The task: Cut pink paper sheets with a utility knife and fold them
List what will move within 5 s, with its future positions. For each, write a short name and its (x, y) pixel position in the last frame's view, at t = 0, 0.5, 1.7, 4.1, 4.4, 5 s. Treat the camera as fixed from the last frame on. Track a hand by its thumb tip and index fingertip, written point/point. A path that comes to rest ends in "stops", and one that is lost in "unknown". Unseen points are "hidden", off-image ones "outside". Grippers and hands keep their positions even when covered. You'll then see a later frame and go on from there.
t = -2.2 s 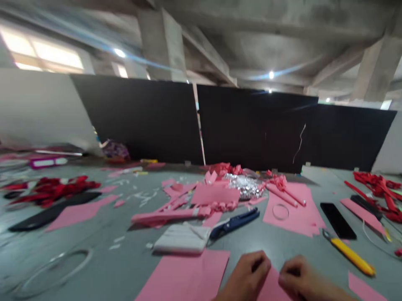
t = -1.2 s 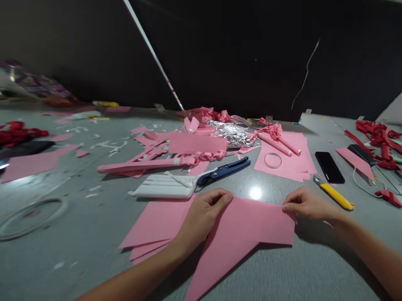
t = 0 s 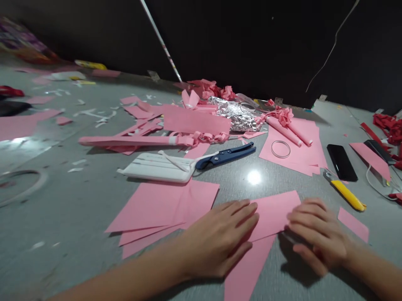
folded pink paper sheet: (261, 234) (260, 230) (252, 224) hidden (260, 217) (264, 215)
yellow utility knife: (345, 192) (345, 192) (345, 192) (345, 192) (343, 191) (329, 205)
left hand: (250, 240)/(259, 221) (245, 232)/(250, 228) (257, 222)/(263, 207) unknown
right hand: (292, 249)/(281, 230) (276, 284)/(272, 274) (273, 237)/(262, 223) (312, 184)/(304, 180) (335, 191)/(335, 184) (334, 209)/(319, 198)

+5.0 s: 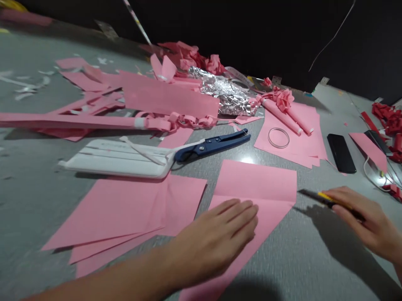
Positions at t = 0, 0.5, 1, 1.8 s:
yellow utility knife: (330, 201) (303, 210) (300, 213) (300, 215)
left hand: (251, 233)/(257, 223) (252, 230)/(259, 199) (248, 227)/(259, 201) (249, 230)/(258, 203)
right hand: (336, 207)/(322, 195) (311, 216)/(296, 204) (312, 218)/(296, 209) (312, 216)/(296, 209)

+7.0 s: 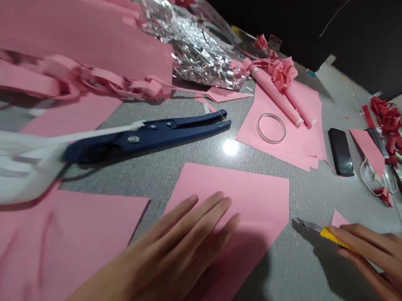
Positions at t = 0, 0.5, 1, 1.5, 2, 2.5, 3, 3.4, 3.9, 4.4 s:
folded pink paper sheet: (242, 230) (264, 257) (269, 244) (257, 261) (258, 253) (259, 246) (261, 245) (260, 244) (262, 245) (262, 247)
yellow utility knife: (331, 235) (334, 260) outside (279, 289) (266, 284) (274, 272) (273, 274) (273, 281) (276, 277) (285, 270)
left hand: (213, 260)/(239, 228) (241, 266)/(252, 258) (241, 289)/(257, 227) (222, 300)/(252, 234) outside/(245, 220) outside/(244, 223) (217, 288)/(243, 223) (217, 285)/(245, 224) (220, 290)/(246, 226) (219, 288)/(244, 226)
right hand: (350, 255)/(327, 232) (355, 272)/(331, 254) outside/(308, 297) (299, 292)/(273, 286) (288, 295)/(264, 283) (296, 281)/(272, 269) (302, 291)/(275, 271) outside/(276, 274) (305, 297)/(279, 270) (314, 281)/(285, 267)

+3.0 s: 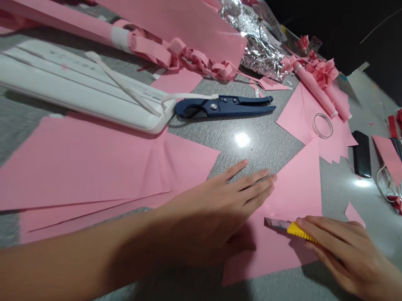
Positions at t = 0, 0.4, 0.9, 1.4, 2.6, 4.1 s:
yellow utility knife: (297, 230) (299, 232) (301, 231) (305, 232) (311, 231) (320, 231)
right hand: (322, 243)/(299, 229) (324, 246)/(301, 229) (326, 245)/(302, 228) (330, 243)/(305, 229) (333, 243)/(311, 226) (341, 240)/(320, 224)

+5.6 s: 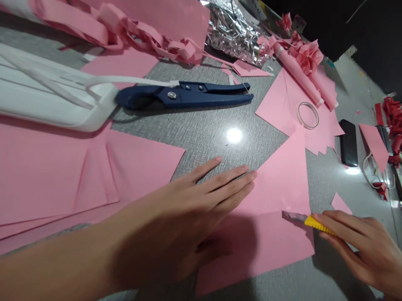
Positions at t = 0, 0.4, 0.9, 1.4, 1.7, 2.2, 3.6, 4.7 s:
yellow utility knife: (315, 223) (317, 222) (320, 221) (323, 218) (325, 217) (327, 216) (341, 215) (345, 193)
left hand: (235, 241)/(257, 190) (238, 240)/(255, 190) (236, 239)/(255, 189) (236, 239)/(256, 190) (232, 239)/(255, 190) (235, 237)/(256, 190) (242, 242)/(257, 191) outside/(283, 245)
right hand: (331, 233)/(312, 216) (333, 233)/(315, 217) (336, 230)/(317, 215) (337, 225)/(320, 212) (337, 224)/(321, 212) (341, 223)/(323, 211) (348, 222)/(333, 207) (269, 191)/(252, 175)

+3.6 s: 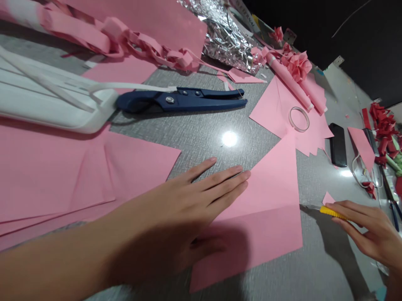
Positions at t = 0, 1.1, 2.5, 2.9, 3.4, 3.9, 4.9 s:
folded pink paper sheet: (263, 205) (260, 206) (257, 176) (256, 176) (257, 176) (255, 177) (263, 192)
yellow utility knife: (330, 212) (348, 201) stops
pink paper strip: hidden (277, 256) outside hidden outside (159, 12) outside
left hand: (235, 241)/(250, 191) outside/(275, 243) outside unknown
right hand: (338, 219)/(323, 205) (262, 191)/(245, 176) (260, 185)/(246, 168) (259, 185)/(247, 168) (259, 185)/(246, 169) (259, 186)/(246, 169) (303, 167)/(291, 163)

